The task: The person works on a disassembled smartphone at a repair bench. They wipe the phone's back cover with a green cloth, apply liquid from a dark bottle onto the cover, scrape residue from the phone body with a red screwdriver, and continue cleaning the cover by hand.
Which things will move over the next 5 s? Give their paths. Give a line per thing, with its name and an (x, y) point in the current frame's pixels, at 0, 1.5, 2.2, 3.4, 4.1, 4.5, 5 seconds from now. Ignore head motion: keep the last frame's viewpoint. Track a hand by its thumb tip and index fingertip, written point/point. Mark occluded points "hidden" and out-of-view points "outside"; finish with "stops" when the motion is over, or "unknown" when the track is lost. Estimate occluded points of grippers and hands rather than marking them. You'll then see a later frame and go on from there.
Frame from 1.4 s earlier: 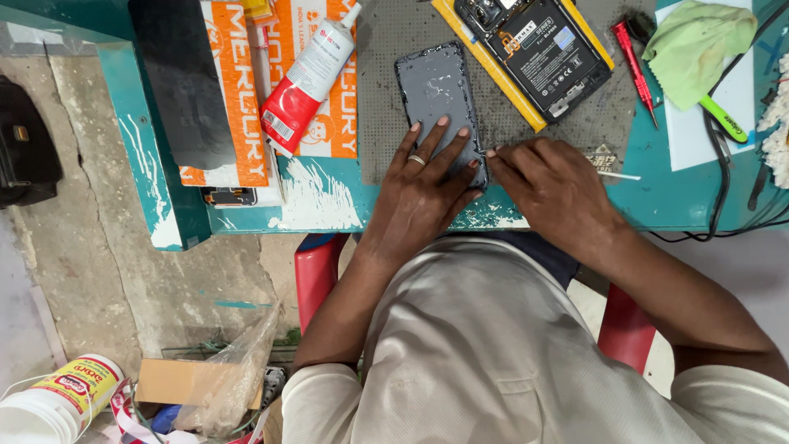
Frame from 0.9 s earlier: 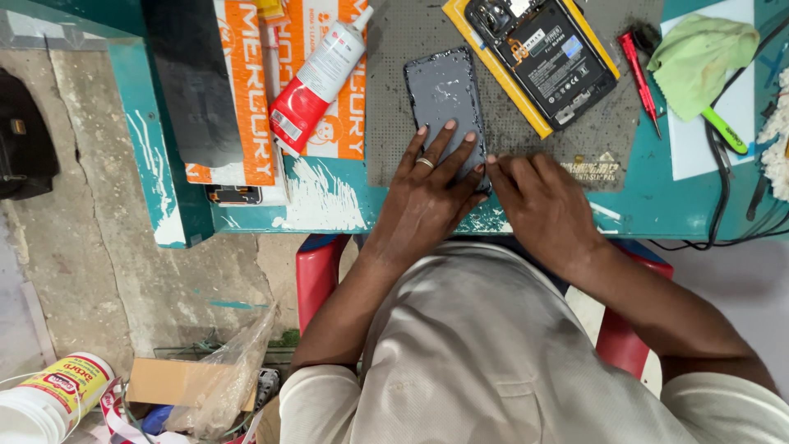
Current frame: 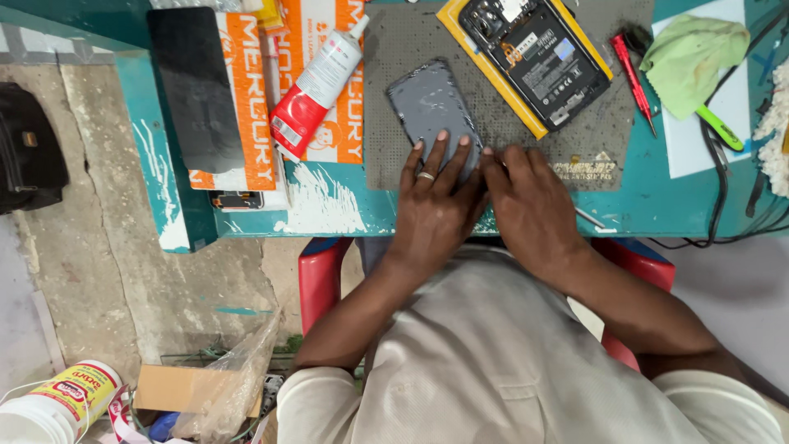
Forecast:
right hand: (499, 193)/(490, 155) (500, 201)/(489, 159) (496, 194)/(488, 156) (500, 201)/(490, 159) (495, 191)/(486, 155) (493, 176)/(483, 148) (510, 184)/(501, 160)

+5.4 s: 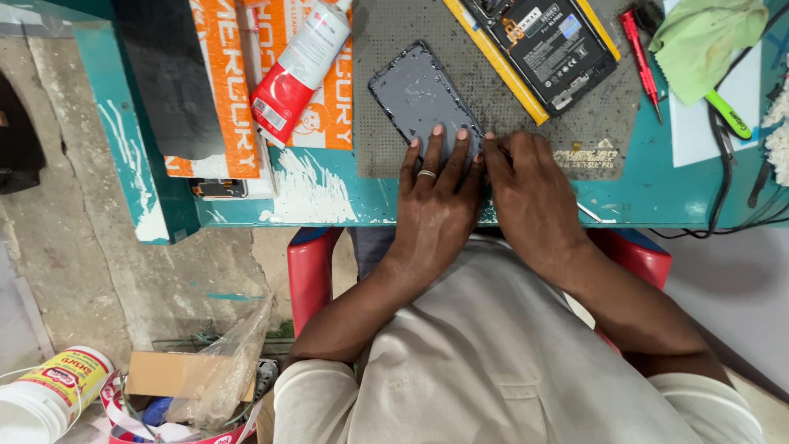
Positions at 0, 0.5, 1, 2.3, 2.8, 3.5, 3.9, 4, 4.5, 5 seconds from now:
thin metal tweezers: (542, 183) (541, 171) (544, 174) (533, 175) (540, 178) (540, 184) (539, 177) (538, 178) (542, 165) (542, 175)
left hand: (477, 181)/(478, 155) (473, 182)/(477, 152) (473, 180)/(477, 153) (461, 147)/(454, 116) (463, 155)/(441, 110) (467, 155)/(447, 110) stops
right hand: (501, 178)/(489, 136) (492, 170)/(485, 131) (497, 170)/(488, 133) (505, 161)/(501, 134) (502, 173)/(484, 133) (506, 174)/(489, 132) (503, 174)/(489, 131) (502, 169)/(489, 127) (502, 145)/(485, 122) (501, 157)/(486, 130)

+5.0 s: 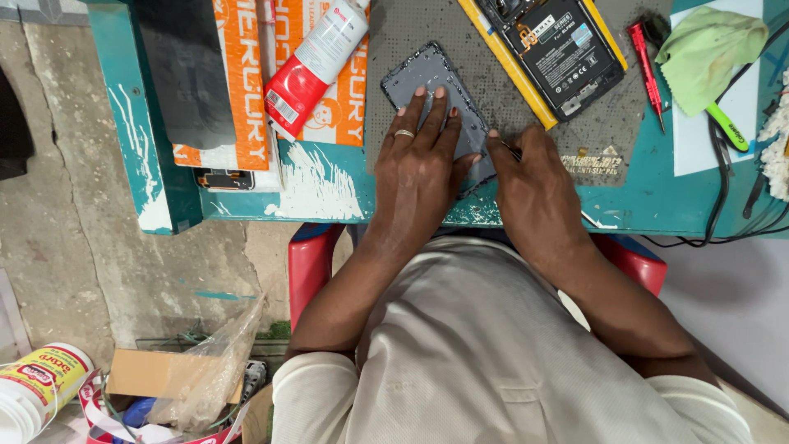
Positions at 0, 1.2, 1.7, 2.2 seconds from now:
thin metal tweezers: (544, 181) (550, 176) (540, 164) (532, 158)
right hand: (504, 162)/(491, 135) (512, 161)/(501, 135) (514, 151)/(522, 127) (489, 145)/(491, 134)

